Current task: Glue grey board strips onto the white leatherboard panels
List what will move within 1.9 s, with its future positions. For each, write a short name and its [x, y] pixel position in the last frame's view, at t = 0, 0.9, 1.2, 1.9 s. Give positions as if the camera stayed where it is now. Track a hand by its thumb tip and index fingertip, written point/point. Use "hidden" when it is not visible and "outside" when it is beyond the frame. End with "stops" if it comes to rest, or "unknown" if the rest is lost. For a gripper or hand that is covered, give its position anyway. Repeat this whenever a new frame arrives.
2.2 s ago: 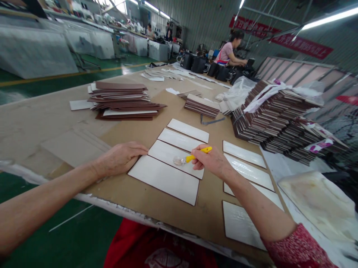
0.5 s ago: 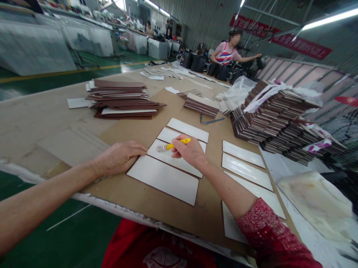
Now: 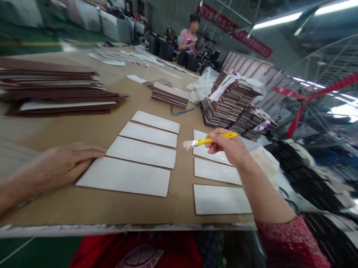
yellow-handled glue brush: [208, 140] [219, 149] [228, 151] [240, 158]
right hand: [210, 137]/[208, 140] [220, 145]/[219, 147] [226, 146]/[226, 149] [239, 154]/[240, 156]

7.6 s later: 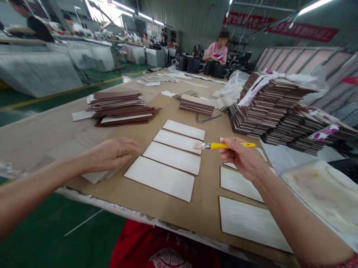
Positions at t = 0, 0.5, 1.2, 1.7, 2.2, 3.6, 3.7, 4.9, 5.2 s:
yellow-handled glue brush: [223, 146] [192, 155] [154, 158] [170, 164] [203, 175] [150, 164] [152, 166] [174, 166] [169, 178]
left hand: [133, 153]/[142, 154] [123, 186]/[135, 179] [123, 186]/[134, 182] [123, 187]/[134, 182] [123, 189]/[133, 183] [119, 188]/[129, 183] stops
right hand: [224, 141]/[222, 144] [190, 148]/[188, 152] [150, 153]/[151, 158] [166, 159]/[167, 165] [199, 169]/[198, 175] [150, 162]/[148, 166] [152, 163]/[151, 168] [170, 167]/[171, 170] [171, 180]/[165, 182]

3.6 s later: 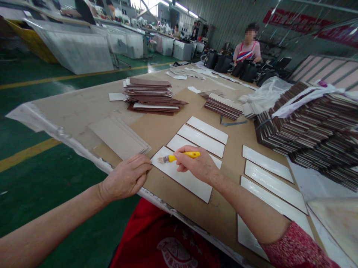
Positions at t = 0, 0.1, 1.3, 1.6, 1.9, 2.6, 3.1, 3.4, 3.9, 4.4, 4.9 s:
yellow-handled glue brush: [178, 157] [180, 159] [204, 166] [197, 175] [200, 166] [232, 196] [232, 199] [236, 198] [196, 180] [220, 183] [183, 156]
right hand: [178, 155]/[175, 159] [180, 157]/[178, 161] [201, 166]/[199, 169] [199, 178]/[192, 178] [199, 169]/[194, 169] [232, 192]/[228, 198] [232, 197]/[225, 202] [236, 197]/[230, 203] [198, 180]/[193, 180] [219, 182]/[216, 186] [182, 156]/[180, 158]

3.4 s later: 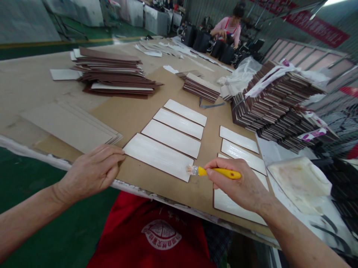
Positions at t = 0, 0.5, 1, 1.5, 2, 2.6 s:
yellow-handled glue brush: [211, 172] [174, 162] [198, 161] [159, 139] [172, 142] [157, 134]
right hand: [211, 171]/[206, 177] [176, 161]/[171, 162] [196, 160]/[194, 165] [157, 139]/[155, 142] [171, 142]/[170, 146] [154, 133]/[154, 136]

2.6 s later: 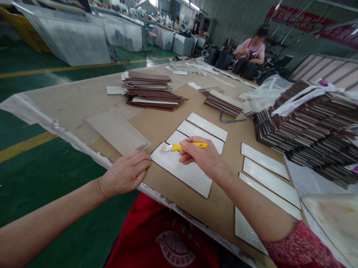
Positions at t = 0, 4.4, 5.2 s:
grey board strip: hidden [177, 154] [223, 156]
left hand: [145, 168]/[152, 166] [166, 161]/[182, 144] [152, 151]/[160, 144]
right hand: [181, 145]/[180, 148] [240, 217]/[240, 184] [240, 185]/[241, 171]

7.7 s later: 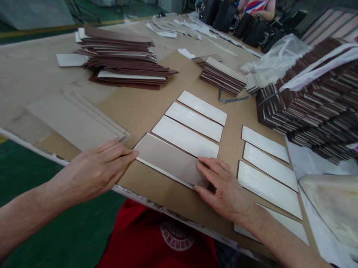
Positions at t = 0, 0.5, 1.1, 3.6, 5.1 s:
grey board strip: [171, 159] [170, 159] [169, 160] [168, 174] [165, 174]
white leatherboard panel: [170, 160] [170, 160] [170, 160] [170, 177] [166, 176]
left hand: [125, 164]/[137, 155] [126, 163]/[135, 157] [127, 162]/[135, 157] [154, 196]/[164, 185] unknown
right hand: [199, 183]/[195, 166] [198, 186]/[195, 169] [197, 189]/[195, 170] [204, 219]/[204, 193] [186, 200]/[187, 193]

